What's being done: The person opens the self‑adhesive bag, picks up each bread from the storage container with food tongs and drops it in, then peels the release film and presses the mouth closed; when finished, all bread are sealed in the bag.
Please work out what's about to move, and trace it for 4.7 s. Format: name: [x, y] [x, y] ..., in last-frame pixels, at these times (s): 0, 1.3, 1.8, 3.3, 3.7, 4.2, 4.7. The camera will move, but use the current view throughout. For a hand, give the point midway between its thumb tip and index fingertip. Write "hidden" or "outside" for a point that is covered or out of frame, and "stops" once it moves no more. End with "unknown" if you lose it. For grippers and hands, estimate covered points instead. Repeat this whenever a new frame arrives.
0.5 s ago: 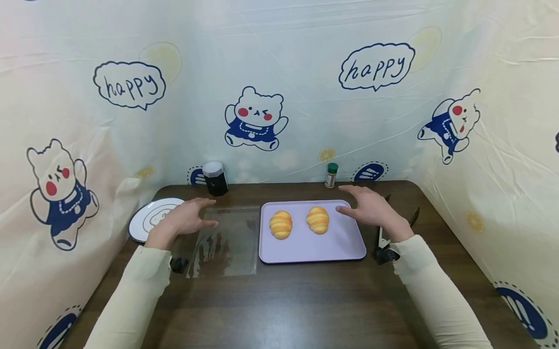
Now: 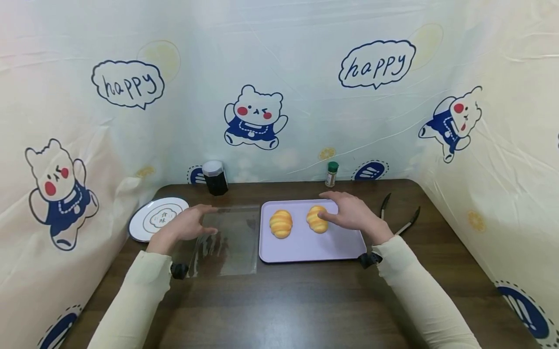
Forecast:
left hand: [208, 220] [207, 225] [206, 226] [204, 237] [203, 238] [202, 237] [200, 227]
right hand: [312, 206] [263, 222] [249, 231] [241, 248] [241, 249] [239, 246] [247, 230]

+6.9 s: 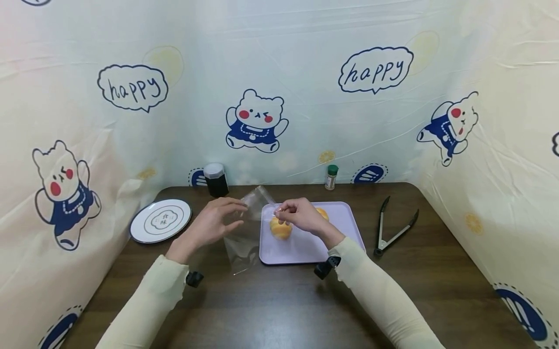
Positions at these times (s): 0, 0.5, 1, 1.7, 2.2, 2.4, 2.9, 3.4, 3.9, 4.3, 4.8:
clear plastic self-adhesive bag: [247, 229] [250, 231] [251, 243] [256, 239] [257, 237] [258, 235] [258, 232] [258, 232] [256, 230] [255, 227] [248, 227]
left hand: [236, 218] [256, 218] [263, 222] [260, 221] [255, 220] [253, 220] [252, 219] [252, 219] [247, 220] [243, 220] [233, 221]
right hand: [268, 217] [265, 219] [264, 221] [268, 222] [270, 224] [270, 226] [269, 219] [268, 221] [269, 223] [267, 224] [255, 227]

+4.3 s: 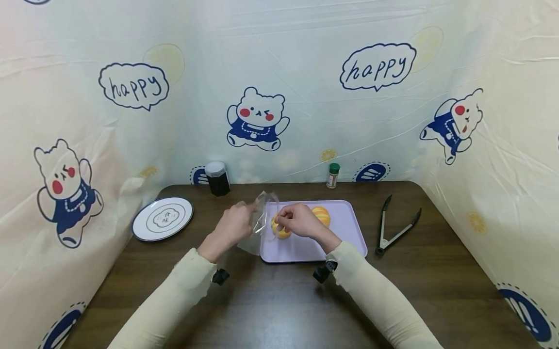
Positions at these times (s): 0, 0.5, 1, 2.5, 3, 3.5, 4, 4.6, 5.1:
clear plastic self-adhesive bag: [256, 226] [249, 226] [245, 226] [254, 238] [254, 241] [250, 242] stops
left hand: [244, 218] [234, 220] [228, 223] [253, 227] [262, 226] [257, 225] stops
right hand: [268, 223] [256, 226] [249, 230] [276, 232] [281, 230] [306, 216] [346, 212] [378, 224] [385, 225]

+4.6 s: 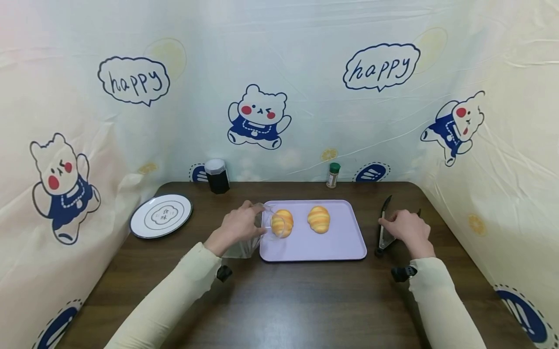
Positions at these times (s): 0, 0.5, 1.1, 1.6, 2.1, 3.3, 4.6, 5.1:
black and steel food tongs: [393, 228] [393, 228] [395, 223] [396, 220] [397, 220] [349, 211] [314, 224] [320, 216]
golden croissant-shaped bread: [282, 223] [282, 223] [282, 223] [282, 223] [282, 223] [282, 223] [281, 223] [285, 212]
right hand: [378, 225] [385, 225] [393, 229] [395, 230] [394, 229] [354, 216] [315, 227] [325, 220]

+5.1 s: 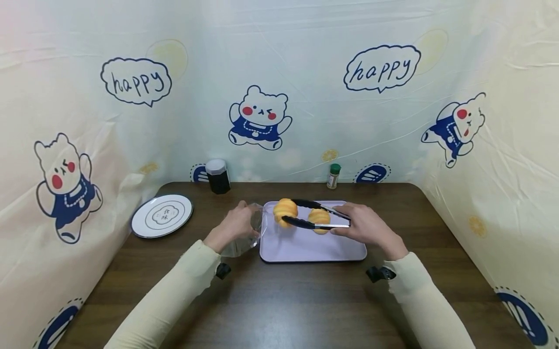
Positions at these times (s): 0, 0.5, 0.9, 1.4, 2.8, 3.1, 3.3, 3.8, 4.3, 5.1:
black and steel food tongs: [321, 216] [319, 217] [309, 230] [314, 224] [312, 222] [308, 224] [306, 224] stops
golden croissant-shaped bread: [286, 212] [277, 214] [265, 232] [273, 225] stops
right hand: [325, 221] [324, 222] [315, 232] [319, 227] [315, 225] [312, 227] [311, 226] [312, 224] [310, 224] [307, 225]

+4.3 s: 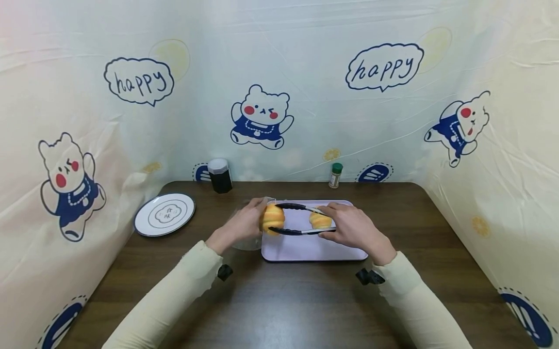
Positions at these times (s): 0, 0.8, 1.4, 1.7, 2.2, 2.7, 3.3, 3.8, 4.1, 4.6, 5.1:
clear plastic self-adhesive bag: [249, 238] [248, 233] [247, 228] [246, 225] [244, 226] [242, 226] [243, 226] [244, 227] [244, 227] [244, 223] [243, 214]
black and steel food tongs: [308, 220] [305, 220] [303, 221] [303, 222] [302, 226] [302, 227] [302, 223] [300, 225] stops
right hand: [311, 224] [308, 224] [307, 224] [306, 226] [306, 230] [306, 232] [304, 227] [303, 229] [303, 230] [301, 228] [299, 228]

